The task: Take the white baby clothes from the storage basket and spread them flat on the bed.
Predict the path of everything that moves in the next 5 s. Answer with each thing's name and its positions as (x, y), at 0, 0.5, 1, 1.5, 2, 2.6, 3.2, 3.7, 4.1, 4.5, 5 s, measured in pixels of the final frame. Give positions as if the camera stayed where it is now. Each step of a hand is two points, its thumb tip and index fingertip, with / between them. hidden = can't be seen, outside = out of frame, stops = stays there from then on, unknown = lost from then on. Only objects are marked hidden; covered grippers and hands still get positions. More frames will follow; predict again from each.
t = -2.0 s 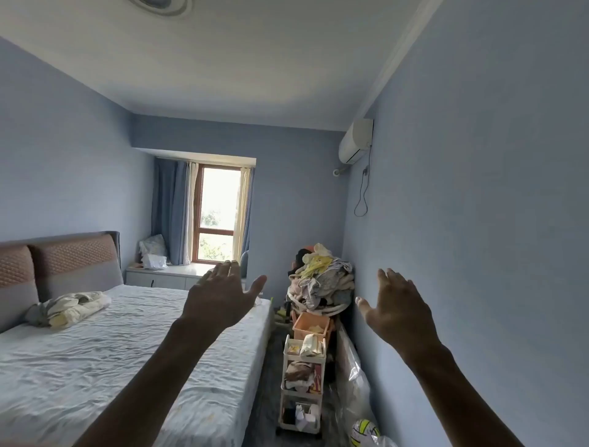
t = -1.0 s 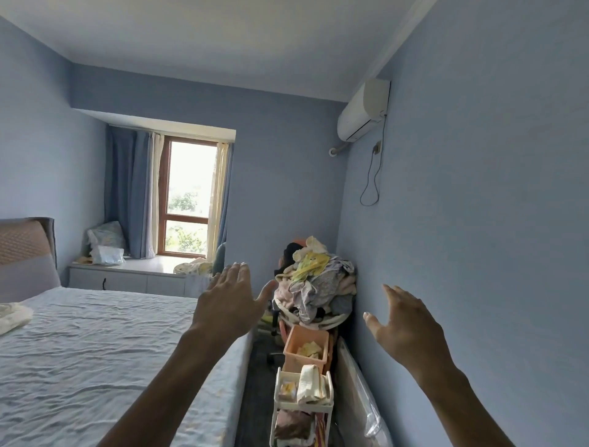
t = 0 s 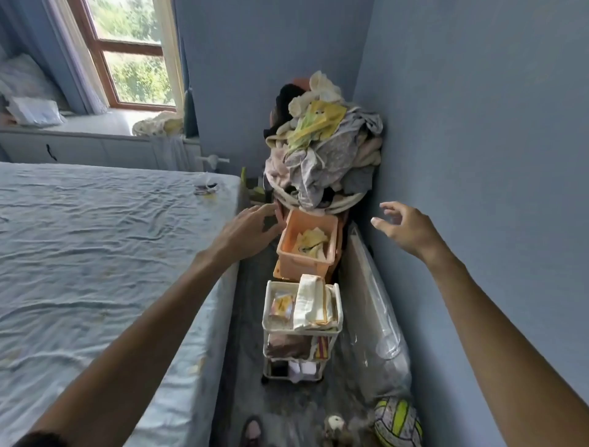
white quilted baby bodysuit with yellow trim: (314, 302) (314, 302) (310, 299) (306, 294) (297, 288) (254, 155) outside hidden hidden hidden hidden
left hand: (284, 222)/(279, 205) (298, 281)/(302, 275) (300, 311)/(304, 299) (299, 297)/(302, 284) (292, 285)/(297, 270) (231, 148)/(231, 136) unknown
right hand: (371, 220)/(377, 205) (327, 291)/(327, 283) (314, 305)/(321, 294) (311, 295)/(315, 286) (306, 290)/(312, 288) (270, 153)/(265, 143) outside unknown

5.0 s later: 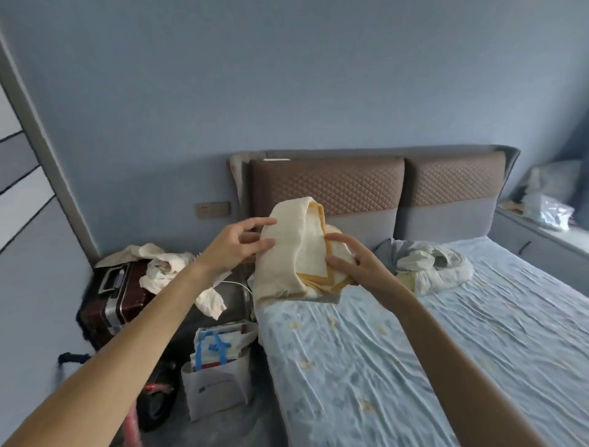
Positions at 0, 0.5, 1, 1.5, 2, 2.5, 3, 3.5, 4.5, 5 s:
white quilted baby bodysuit with yellow trim: (299, 252) (401, 220) (437, 274) (429, 329) (431, 343) (426, 327) (420, 333) (423, 335) (431, 353) (431, 352)
left hand: (275, 241)/(278, 221) (386, 209)/(393, 202) (427, 262)/(436, 258) (429, 320)/(432, 318) (426, 336)/(427, 328) (414, 308)/(413, 316) (403, 321)/(401, 318) (413, 328)/(414, 312) (414, 344)/(424, 337) (436, 346)/(445, 343)
right hand: (326, 256)/(323, 239) (418, 231)/(420, 220) (447, 288)/(455, 283) (434, 343)/(441, 338) (439, 348)/(457, 359) (411, 307)/(410, 308) (426, 349)/(429, 360) (448, 352)/(466, 353) (450, 363)/(458, 353) (443, 360)/(459, 357)

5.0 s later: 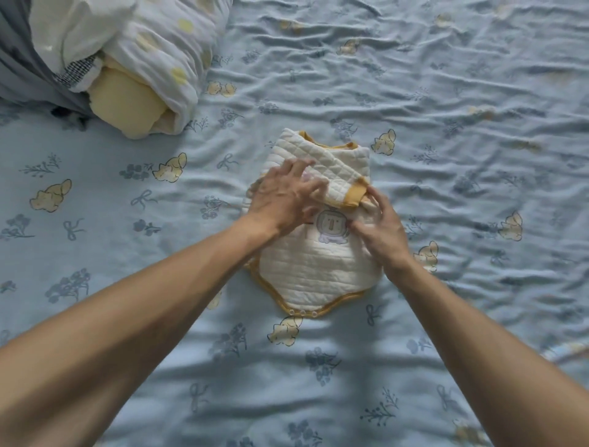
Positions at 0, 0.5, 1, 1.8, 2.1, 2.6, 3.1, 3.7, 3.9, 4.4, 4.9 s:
white quilted baby bodysuit with yellow trim: (318, 226) (315, 232) (311, 225) (310, 225) (314, 225) (315, 221) (317, 225) (312, 222) (314, 220) (314, 222) (359, 223)
left hand: (317, 205)/(324, 178) (291, 136)/(284, 133) (187, 152)/(159, 139) (255, 236)/(265, 202) (258, 237)/(268, 201) (263, 254)/(266, 191) (324, 253)/(315, 185) (245, 232)/(251, 181) (250, 234)/(253, 184) (269, 248)/(271, 213) (290, 293)/(310, 230)
right hand: (348, 221)/(364, 182) (342, 235)/(359, 198) (342, 223)/(372, 194) (330, 174)/(319, 167) (437, 182)/(446, 175) (377, 266)/(387, 206) (363, 260)/(370, 212) (270, 245)/(265, 191) (270, 240)/(273, 204) (296, 224)/(297, 217) (453, 265)/(451, 246)

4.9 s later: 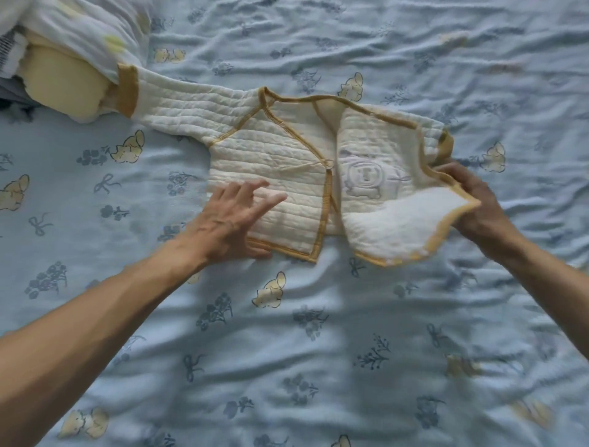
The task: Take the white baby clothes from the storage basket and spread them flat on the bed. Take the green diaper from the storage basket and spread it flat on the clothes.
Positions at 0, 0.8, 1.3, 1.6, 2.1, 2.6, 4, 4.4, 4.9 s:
white quilted baby bodysuit with yellow trim: (329, 175) (286, 168) (283, 170) (285, 168) (283, 170) (281, 193) (281, 193) (281, 193) hidden
left hand: (269, 257)/(280, 190) (123, 170)/(124, 172) (167, 177)/(119, 138) (261, 230)/(278, 162) (272, 242)/(279, 178) (241, 334)/(254, 297) unknown
right hand: (427, 202)/(422, 181) (458, 202)/(467, 191) (397, 177)/(401, 168) (317, 235)/(299, 181) (319, 235)/(312, 200) (329, 330)/(318, 300) unknown

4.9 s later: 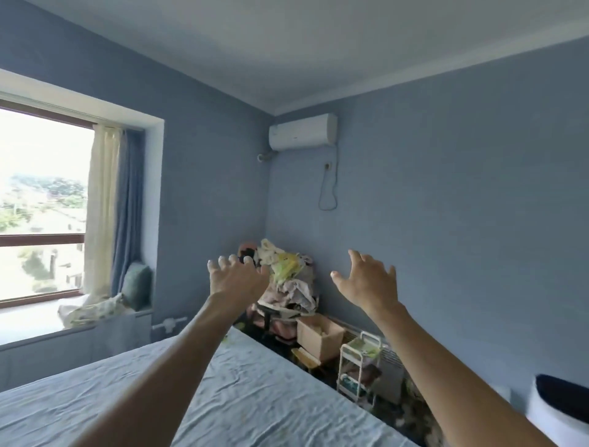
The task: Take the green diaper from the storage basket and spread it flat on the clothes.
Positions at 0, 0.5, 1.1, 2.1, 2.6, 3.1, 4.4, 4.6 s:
green cloth diaper with soccer ball print: (364, 348) (364, 348) (364, 348) (364, 348) (364, 348) (364, 348) (362, 331) (357, 302)
left hand: (261, 267)/(244, 264) (472, 267)/(452, 262) (497, 260)/(482, 258) (451, 255)/(439, 254) (385, 257)/(375, 254) (365, 295)/(359, 293) (361, 327)/(356, 326) (356, 298)/(353, 297)
right hand: (333, 268)/(351, 248) (572, 290)/(587, 277) outside (499, 264)/(500, 259) (414, 260)/(411, 255) (375, 291)/(369, 288) (366, 325)/(359, 324) (362, 297)/(357, 295)

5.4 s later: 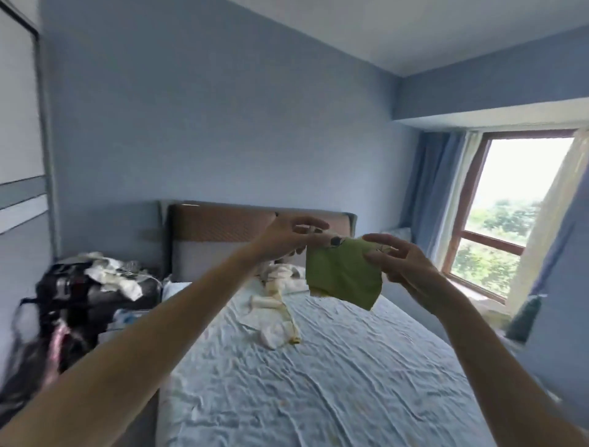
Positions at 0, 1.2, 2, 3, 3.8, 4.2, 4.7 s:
green cloth diaper with soccer ball print: (343, 269) (20, 214) (149, 201) (232, 236) (238, 312) (240, 319) (240, 303)
left hand: (328, 238)/(328, 230) (8, 202)/(13, 197) (145, 193)/(149, 193) (232, 231)/(235, 231) (237, 307)/(239, 307) (233, 316)/(239, 315) (237, 295)/(242, 297)
right hand: (363, 253)/(360, 241) (36, 208)/(36, 204) (157, 199)/(157, 197) (237, 236)/(239, 236) (238, 316)/(242, 315) (237, 320)/(240, 323) (237, 299)/(238, 299)

